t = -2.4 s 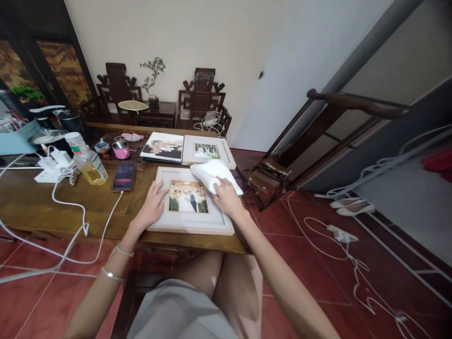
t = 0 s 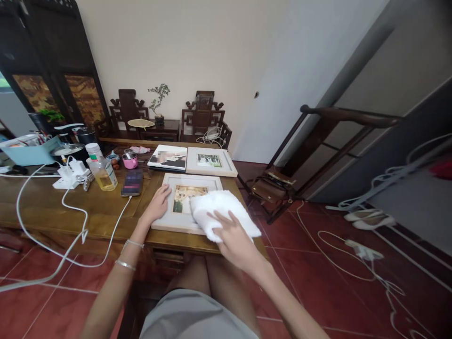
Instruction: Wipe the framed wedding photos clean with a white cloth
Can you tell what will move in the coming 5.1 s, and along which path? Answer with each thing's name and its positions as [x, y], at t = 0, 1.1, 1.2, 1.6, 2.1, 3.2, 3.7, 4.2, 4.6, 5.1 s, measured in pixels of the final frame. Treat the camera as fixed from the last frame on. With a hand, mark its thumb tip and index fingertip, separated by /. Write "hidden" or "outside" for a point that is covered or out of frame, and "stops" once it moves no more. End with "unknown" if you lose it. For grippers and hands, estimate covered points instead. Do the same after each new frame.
white cloth: [222, 214] [221, 194] [220, 183] [224, 211] [209, 213] [208, 188] [196, 177] [223, 201] [230, 176] [228, 216]
left hand: [166, 198]/[172, 190] [168, 197]/[176, 191] [168, 197]/[175, 191] [167, 197]/[174, 190] [167, 197]/[175, 190] [169, 199]/[176, 190] [165, 200]/[178, 200] [165, 201]/[176, 194] [167, 198]/[175, 192] [167, 198]/[175, 189]
right hand: [224, 239]/[210, 235] [214, 208]/[211, 205] [212, 193]/[210, 191] [220, 233]/[210, 226] [202, 238]/[193, 231] [212, 202]/[202, 202] [197, 191]/[193, 191] [227, 221]/[215, 220] [231, 196]/[219, 193] [233, 240]/[220, 237]

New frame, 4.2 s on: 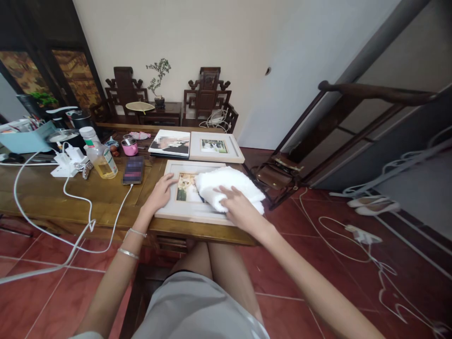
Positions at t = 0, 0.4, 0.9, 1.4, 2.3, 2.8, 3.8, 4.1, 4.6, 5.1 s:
white cloth: [228, 188] [237, 162] [234, 204] [224, 165] [225, 176] [223, 179] [225, 166] [220, 182] [220, 186] [227, 187]
right hand: [232, 209]/[220, 208] [237, 183]/[224, 180] [239, 228]/[224, 225] [218, 183]/[213, 178] [218, 194]/[212, 188] [217, 195]/[210, 191] [218, 182]/[210, 177] [213, 198]/[206, 197] [218, 205]/[206, 206] [236, 207]/[225, 210]

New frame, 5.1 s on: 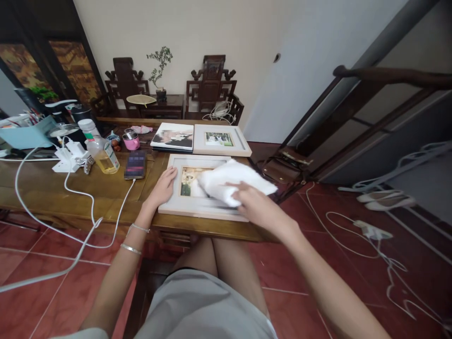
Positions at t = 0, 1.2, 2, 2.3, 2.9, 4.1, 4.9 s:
white cloth: [233, 182] [238, 175] [195, 156] [223, 157] [244, 204] [239, 191] [238, 193]
right hand: [243, 203]/[231, 206] [235, 194]/[226, 192] [191, 170]/[183, 168] [216, 171]/[212, 171] [242, 224]/[228, 225] [246, 220]/[231, 220] [232, 219]/[221, 218]

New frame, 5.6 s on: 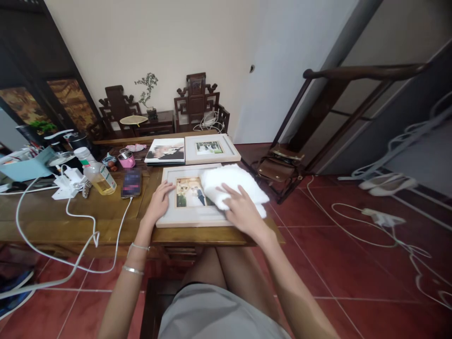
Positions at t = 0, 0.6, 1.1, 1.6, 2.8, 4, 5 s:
white cloth: [232, 186] [227, 171] [235, 215] [227, 150] [224, 179] [228, 188] [200, 206]
right hand: [231, 211]/[221, 211] [222, 185]/[215, 182] [239, 244]/[223, 240] [225, 163]/[231, 168] [221, 195]/[213, 194] [230, 208]/[219, 204] [189, 229]/[179, 225]

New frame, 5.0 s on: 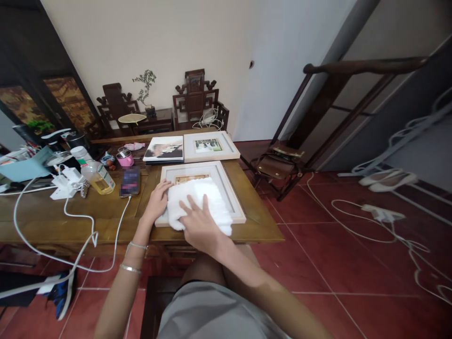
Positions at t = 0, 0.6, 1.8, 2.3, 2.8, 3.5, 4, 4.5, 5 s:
white cloth: [198, 204] [232, 188] [228, 205] [225, 202] [217, 164] [228, 171] [232, 188] [232, 183] [227, 176]
right hand: [187, 227]/[178, 223] [240, 207]/[230, 208] [213, 228]/[202, 221] [225, 233]/[212, 232] [207, 178]/[203, 172] [232, 185]/[221, 184] [228, 207]/[217, 200] [227, 201]/[217, 198] [221, 190]/[212, 184]

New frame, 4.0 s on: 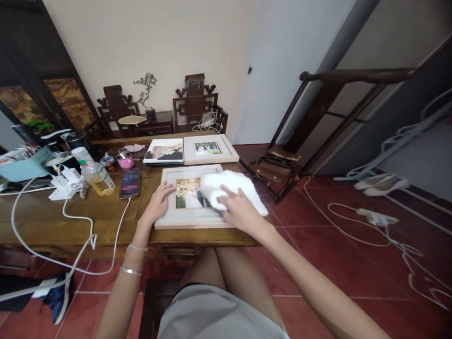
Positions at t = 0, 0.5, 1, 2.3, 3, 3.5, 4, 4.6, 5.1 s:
white cloth: [232, 191] [232, 186] [227, 179] [234, 203] [228, 183] [225, 184] [228, 203] [217, 169] [216, 194]
right hand: [228, 209]/[217, 203] [228, 203]/[217, 200] [221, 193]/[212, 186] [237, 224]/[218, 222] [226, 197]/[215, 196] [222, 198]/[212, 194] [230, 224]/[214, 222] [212, 184]/[203, 180] [220, 215]/[204, 212]

